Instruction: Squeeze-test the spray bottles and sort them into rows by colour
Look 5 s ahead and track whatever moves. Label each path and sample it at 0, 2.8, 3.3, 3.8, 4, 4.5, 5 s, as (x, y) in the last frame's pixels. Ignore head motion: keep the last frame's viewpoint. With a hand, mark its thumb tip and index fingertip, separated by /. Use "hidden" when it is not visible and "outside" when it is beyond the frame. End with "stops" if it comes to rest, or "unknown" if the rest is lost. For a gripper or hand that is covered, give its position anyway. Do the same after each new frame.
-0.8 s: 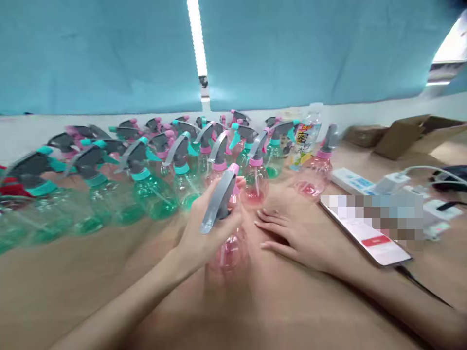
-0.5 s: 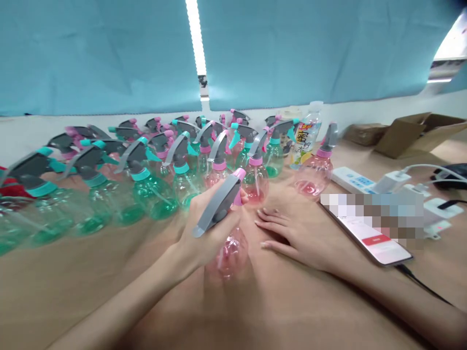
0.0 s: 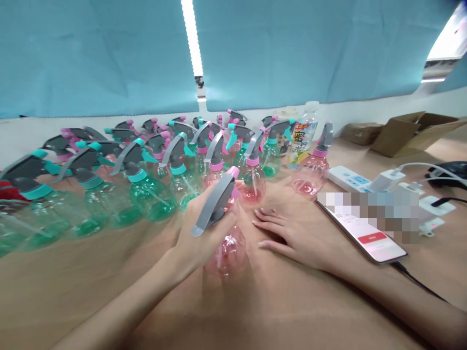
left hand: (233, 209)/(241, 197) (233, 219)/(241, 194) stops

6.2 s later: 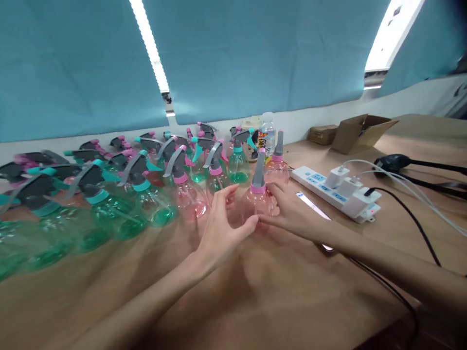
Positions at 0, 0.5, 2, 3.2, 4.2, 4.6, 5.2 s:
pink spray bottle with grey trigger head: (259, 192) (248, 173) stops
pink spray bottle with grey trigger head: (277, 165) (277, 165) (282, 173) (165, 260) (162, 256) stops
left hand: (254, 216)/(239, 188) (238, 226)/(235, 212) (255, 209)/(251, 198) (166, 236)/(172, 236) (162, 233)/(156, 240) (164, 234)/(170, 226) (161, 234)/(163, 235)
right hand: (253, 214)/(257, 194) (247, 186)/(250, 166) (277, 171)/(280, 168) (215, 259)/(214, 233) stops

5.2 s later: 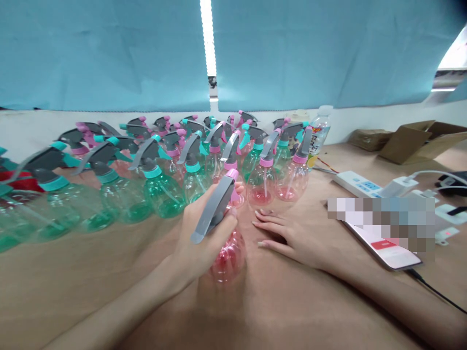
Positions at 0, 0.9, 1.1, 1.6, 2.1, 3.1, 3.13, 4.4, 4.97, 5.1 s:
left hand: (231, 212)/(232, 214) (228, 210)/(231, 213) (227, 212)/(231, 213) (227, 210)/(227, 212) (227, 209)/(226, 212) (229, 210)/(237, 199) (229, 210)/(238, 198) (228, 213)/(230, 215) (226, 214)/(223, 217) (225, 212)/(222, 216)

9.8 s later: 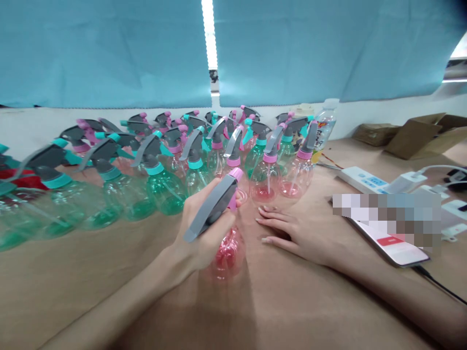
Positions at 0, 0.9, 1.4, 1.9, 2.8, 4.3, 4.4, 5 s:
pink spray bottle with grey trigger head: (226, 230) (232, 227) (286, 218) (349, 194) (332, 158) hidden hidden hidden
right hand: (266, 242)/(256, 219) (265, 245)/(255, 222) (295, 270)/(282, 210) (332, 228)/(330, 198) (322, 172)/(325, 151) outside outside outside

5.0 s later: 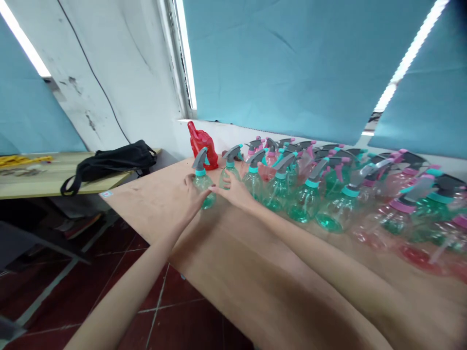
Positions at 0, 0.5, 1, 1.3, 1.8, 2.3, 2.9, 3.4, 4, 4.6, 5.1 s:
green spray bottle with grey trigger head: (203, 184) (291, 216) outside (462, 265) outside outside (443, 259) (439, 258) outside outside outside
left hand: (203, 178)/(198, 173) (306, 244)/(282, 210) (385, 279)/(387, 253) (370, 269)/(375, 256) (363, 269)/(367, 255) (364, 269)/(367, 255) (357, 257)/(358, 243) (356, 258)/(358, 244) (360, 257)/(363, 249) (360, 260)/(360, 246) (362, 263)/(360, 244)
right hand: (210, 188)/(224, 169) (282, 199)/(288, 186) outside (447, 242)/(460, 241) outside outside (418, 246)/(403, 231) (415, 248)/(402, 236) (429, 249)/(419, 221) (457, 259)/outside (455, 258)/outside

